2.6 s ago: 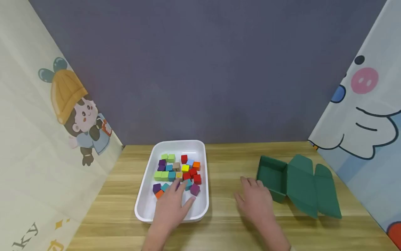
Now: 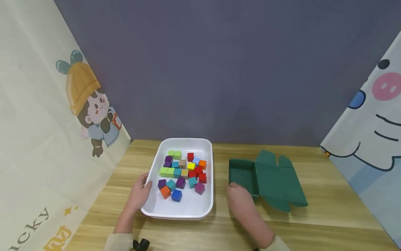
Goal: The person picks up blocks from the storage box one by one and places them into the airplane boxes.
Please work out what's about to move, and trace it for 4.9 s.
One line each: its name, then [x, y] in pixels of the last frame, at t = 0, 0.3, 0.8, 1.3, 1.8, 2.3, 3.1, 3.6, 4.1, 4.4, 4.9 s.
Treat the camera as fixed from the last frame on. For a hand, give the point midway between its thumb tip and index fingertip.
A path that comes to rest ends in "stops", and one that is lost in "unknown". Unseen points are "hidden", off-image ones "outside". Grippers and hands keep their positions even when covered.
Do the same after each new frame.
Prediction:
light blue cube: [196, 161] [196, 161] [196, 161] hidden hidden hidden [201, 153] [225, 159] [227, 166] [227, 169] [226, 170]
right hand: [233, 195] [228, 198] [226, 196] [198, 171] [195, 161] [196, 160] [203, 154] [228, 161] [232, 170] [229, 171] [228, 172]

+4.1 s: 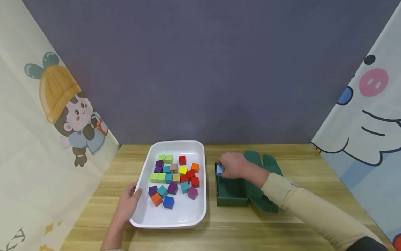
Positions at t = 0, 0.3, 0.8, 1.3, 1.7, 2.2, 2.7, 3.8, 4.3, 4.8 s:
right hand: [225, 172] [222, 174] [222, 174] [226, 175] [228, 177] [227, 177] [226, 177] [173, 168] stops

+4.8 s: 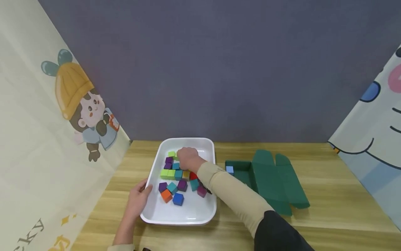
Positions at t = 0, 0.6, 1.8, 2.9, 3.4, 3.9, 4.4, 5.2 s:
tan wooden cube: hidden [202, 154] [236, 166] [236, 169] [236, 170] [235, 169] hidden hidden
right hand: [183, 165] [205, 158] [242, 169] [244, 171] [244, 174] [244, 172] [230, 170] [190, 157]

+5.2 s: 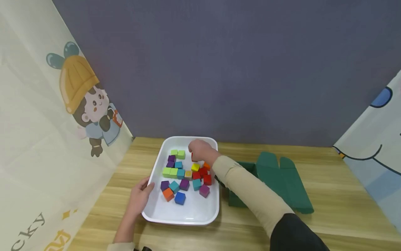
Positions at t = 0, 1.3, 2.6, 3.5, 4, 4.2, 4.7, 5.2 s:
red cube: [192, 156] hidden [245, 168] [247, 172] stops
right hand: [193, 157] [195, 156] [250, 170] [253, 173] [249, 174] [249, 174] [253, 173] [254, 171]

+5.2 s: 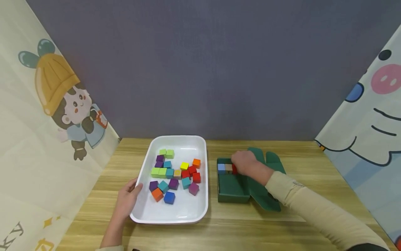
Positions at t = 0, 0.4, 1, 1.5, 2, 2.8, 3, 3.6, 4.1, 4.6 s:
lime green cube: [155, 172] [155, 172] [155, 172] [154, 173] [152, 174] [178, 162] [194, 161] [216, 165] [222, 170] [221, 172]
left hand: [141, 183] [141, 182] [141, 182] [141, 182] [141, 182] [141, 182] [140, 182] [141, 182] [141, 180] [144, 173]
right hand: [241, 167] [223, 164] [159, 177] [152, 174] [153, 176] [176, 165] [192, 164] [216, 167] [223, 173] [222, 174]

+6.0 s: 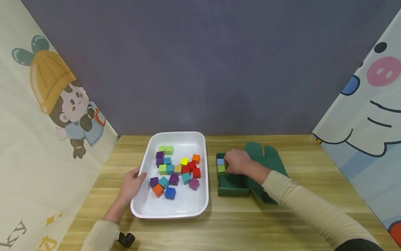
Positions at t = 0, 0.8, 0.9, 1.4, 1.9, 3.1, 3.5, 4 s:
teal cube: [167, 161] [167, 161] [167, 161] [167, 161] hidden [178, 154] [211, 155] [225, 163]
right hand: [228, 174] [228, 170] [227, 169] [188, 158] [163, 161] [178, 157] [211, 159] [228, 165]

